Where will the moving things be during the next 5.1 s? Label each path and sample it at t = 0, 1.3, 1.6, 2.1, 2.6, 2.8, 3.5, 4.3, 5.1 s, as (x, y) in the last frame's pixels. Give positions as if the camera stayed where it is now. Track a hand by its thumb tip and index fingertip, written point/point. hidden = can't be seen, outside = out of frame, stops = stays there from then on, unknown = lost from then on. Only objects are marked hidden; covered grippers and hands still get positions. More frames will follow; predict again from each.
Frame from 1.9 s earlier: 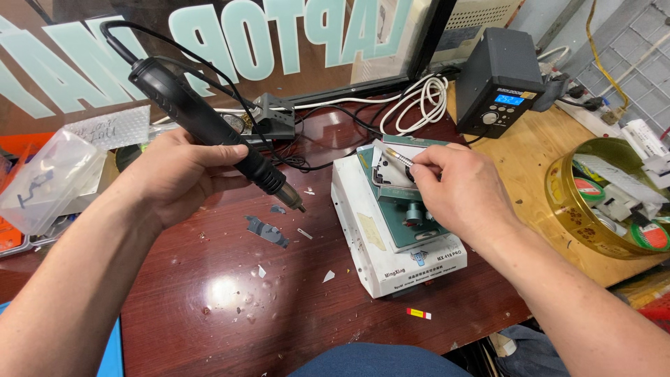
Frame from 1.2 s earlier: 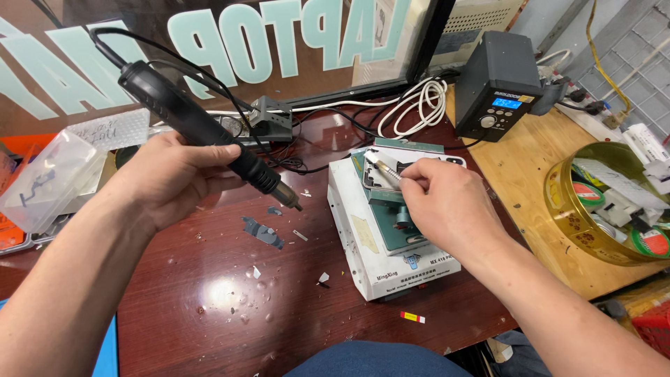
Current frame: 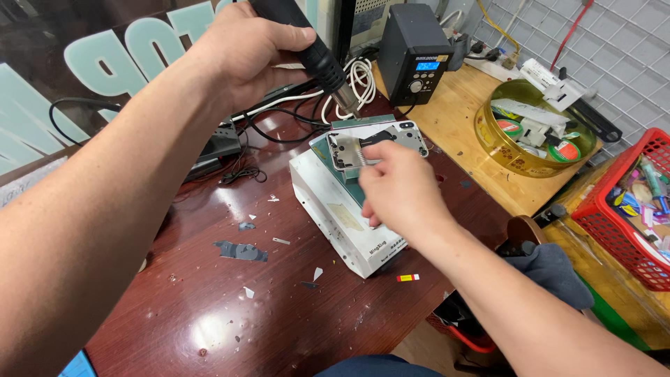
black hot air gun: (293, 23) (347, 21) (352, 20) (354, 19) (354, 20) (355, 21) (349, 21) (353, 15) (331, 18)
metal craft knife: (364, 162) (415, 139) (415, 137) (410, 137) (410, 136) (406, 140) (408, 139) (411, 141) (414, 142)
left hand: (310, 32)/(301, 22) (369, 38)/(361, 28) (373, 39)/(368, 26) (373, 36)/(369, 24) (373, 37)/(370, 29) (375, 35)/(372, 27) (371, 37)/(368, 28) (375, 36)/(372, 21) (352, 39)/(349, 24)
right hand: (365, 173)/(361, 159) (425, 147)/(424, 148) (424, 145)/(424, 148) (421, 146)/(423, 147) (421, 144)/(424, 145) (419, 149)/(420, 151) (418, 144)/(421, 148) (418, 144)/(419, 147) (420, 149)/(424, 154)

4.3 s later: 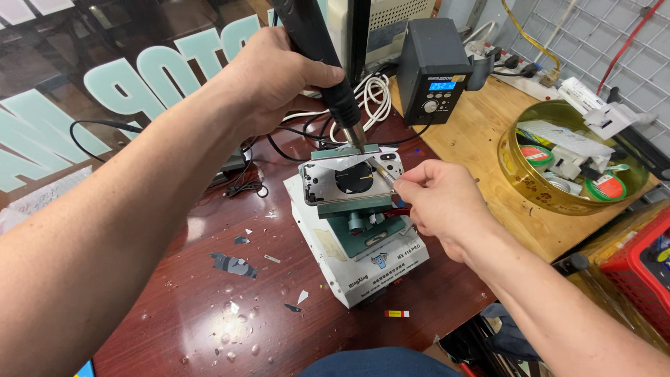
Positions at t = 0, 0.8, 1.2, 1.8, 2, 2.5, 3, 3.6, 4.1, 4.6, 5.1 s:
black hot air gun: (316, 52) (288, 57) (293, 57) (300, 61) (288, 64) (290, 62) (287, 62) (298, 56) (298, 57) (273, 56) (270, 60)
metal craft knife: (389, 178) (392, 179) (387, 177) (384, 178) (388, 176) (390, 173) (392, 174) (391, 175) (389, 173) (388, 174) (367, 184)
left hand: (339, 74)/(340, 58) (310, 79)/(311, 62) (314, 80)/(315, 67) (321, 84)/(321, 69) (311, 84)/(311, 71) (312, 84)/(313, 68) (309, 83)/(310, 66) (320, 78)/(322, 65) (320, 80)/(321, 64) (294, 73)/(295, 58) (289, 78)/(291, 62)
right hand: (396, 182)/(399, 185) (398, 189)/(403, 193) (396, 188)/(401, 193) (394, 185)/(400, 184) (396, 181)/(400, 189) (398, 177)/(402, 183) (398, 175)/(404, 180) (399, 174)/(403, 178) (396, 175)/(402, 180) (395, 177)/(400, 183) (373, 190)/(381, 193)

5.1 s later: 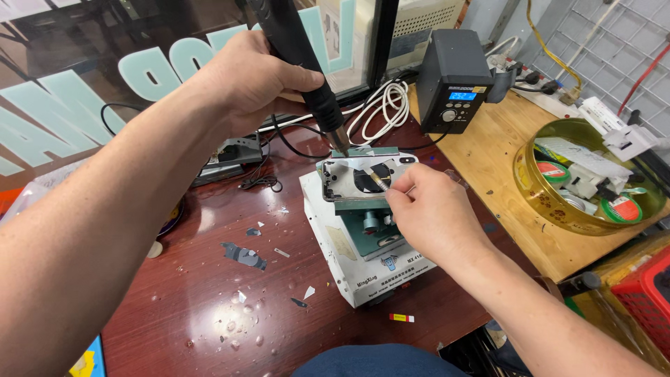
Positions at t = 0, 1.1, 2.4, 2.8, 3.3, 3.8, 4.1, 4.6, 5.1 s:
metal craft knife: (383, 186) (376, 187) (350, 192) (348, 190) (349, 193) (339, 195) (334, 193) stops
left hand: (317, 77)/(319, 62) (307, 86)/(306, 70) (306, 80)/(306, 64) (304, 75)/(307, 59) (305, 72)/(305, 55) (307, 81)/(307, 63) (309, 74)/(315, 64) (309, 77)/(316, 63) (307, 79)/(309, 53)
right hand: (389, 193)/(397, 197) (383, 194)/(390, 197) (353, 202)/(355, 199) (351, 200)/(353, 195) (352, 209)/(355, 206) (338, 211)/(343, 205) (333, 207)/(339, 199) (316, 199)/(324, 197) (321, 198)/(328, 197)

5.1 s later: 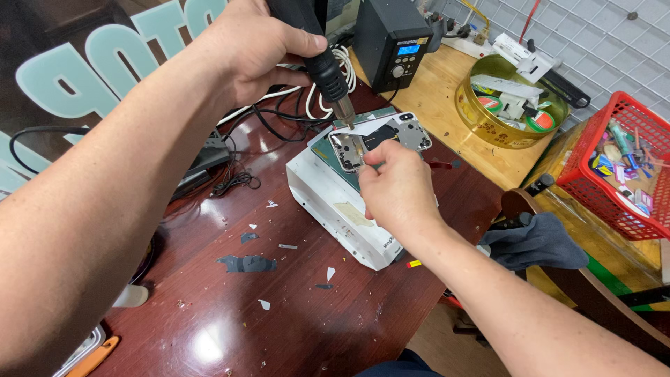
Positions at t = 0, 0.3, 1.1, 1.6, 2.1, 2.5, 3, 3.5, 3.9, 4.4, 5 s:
black hot air gun: (305, 25) (301, 22) (281, 11) (236, 33) (299, 19) (332, 21) (331, 18) (329, 16) (311, 13) (277, 21) (271, 22)
metal craft knife: (363, 157) (362, 155) (368, 155) (378, 161) (389, 154) (391, 153) (400, 148) (402, 144) (402, 140) (391, 140) (383, 138)
large white glass shard: (366, 129) (366, 129) (366, 129) (362, 129) (361, 129) (356, 130) (355, 130) (352, 130) (351, 128) (350, 128) (343, 126)
left hand: (320, 45)/(313, 18) (318, 42)/(313, 17) (299, 30)/(297, 7) (256, 51)/(251, 41) (317, 37)/(316, 25) (350, 39)/(348, 25) (350, 34)/(350, 24) (348, 36)/(348, 23) (331, 32)/(331, 17) (301, 41)/(299, 29) (297, 38)/(296, 29)
right hand: (357, 167)/(359, 165) (362, 169)/(365, 166) (373, 161)/(371, 158) (388, 173)/(388, 166) (400, 164)/(397, 157) (400, 160)/(393, 157) (412, 159)/(412, 155) (410, 151)/(410, 150) (408, 136)/(405, 143) (400, 147)/(400, 144) (391, 140)/(388, 141)

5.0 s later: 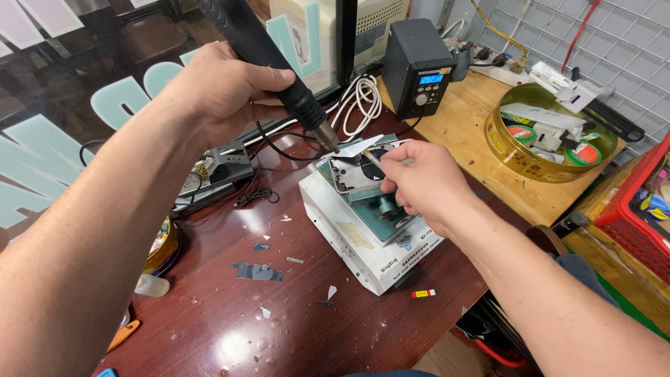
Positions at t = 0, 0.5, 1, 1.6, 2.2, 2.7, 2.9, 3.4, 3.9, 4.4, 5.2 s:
black hot air gun: (266, 59) (175, 108) (169, 249) (164, 196) (219, 97) (182, 146) (159, 165) (314, 57) (346, 53) (350, 51) (355, 54)
metal craft knife: (378, 163) (313, 243) (338, 235) (412, 176) (367, 171) (356, 185) (406, 163) (434, 167) (429, 165) (422, 165) (423, 163)
large white glass shard: (356, 149) (293, 257) stops
left hand: (287, 73)/(290, 64) (199, 132)/(200, 126) (181, 276)/(177, 271) (195, 208)/(190, 201) (244, 102)/(237, 98) (209, 155)/(206, 149) (191, 177)/(184, 165) (333, 58)/(330, 59) (366, 59)/(362, 56) (370, 61)/(363, 54) (373, 63)/(367, 57)
right hand: (384, 166)/(383, 166) (322, 250)/(324, 239) (347, 245)/(342, 236) (428, 184)/(414, 172) (383, 174)/(373, 171) (374, 191)/(358, 185) (421, 169)/(408, 159) (445, 175)/(434, 166) (444, 172)/(433, 165) (430, 175)/(421, 171) (435, 173)/(429, 169)

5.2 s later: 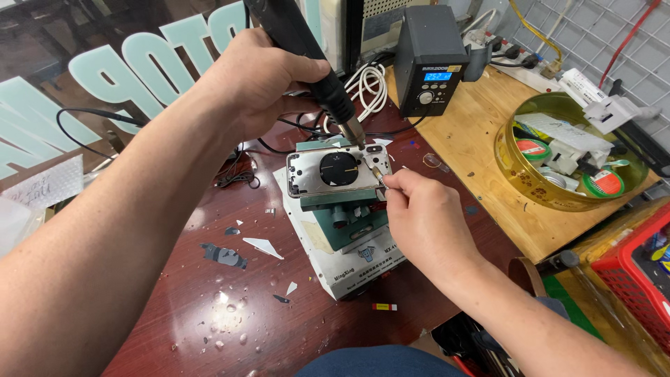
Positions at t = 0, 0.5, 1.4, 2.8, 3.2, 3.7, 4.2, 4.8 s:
black hot air gun: (305, 51) (306, 47) (309, 53) (230, 31) (119, 170) (127, 183) (145, 185) (141, 198)
metal craft knife: (381, 178) (380, 177) (379, 178) (447, 162) (360, 191) (413, 154) (417, 160) (325, 171)
left hand: (323, 63)/(322, 55) (325, 63)/(323, 55) (329, 68)/(328, 59) (237, 40)/(227, 35) (143, 186)/(140, 183) (164, 199)/(155, 199) (173, 201)/(168, 200) (170, 213)/(169, 207)
right hand: (391, 191)/(388, 185) (386, 189)/(383, 184) (385, 189)/(383, 183) (446, 171)/(448, 165) (371, 211)/(366, 176) (390, 170)/(394, 175) (397, 168)/(397, 179) (335, 186)/(333, 178)

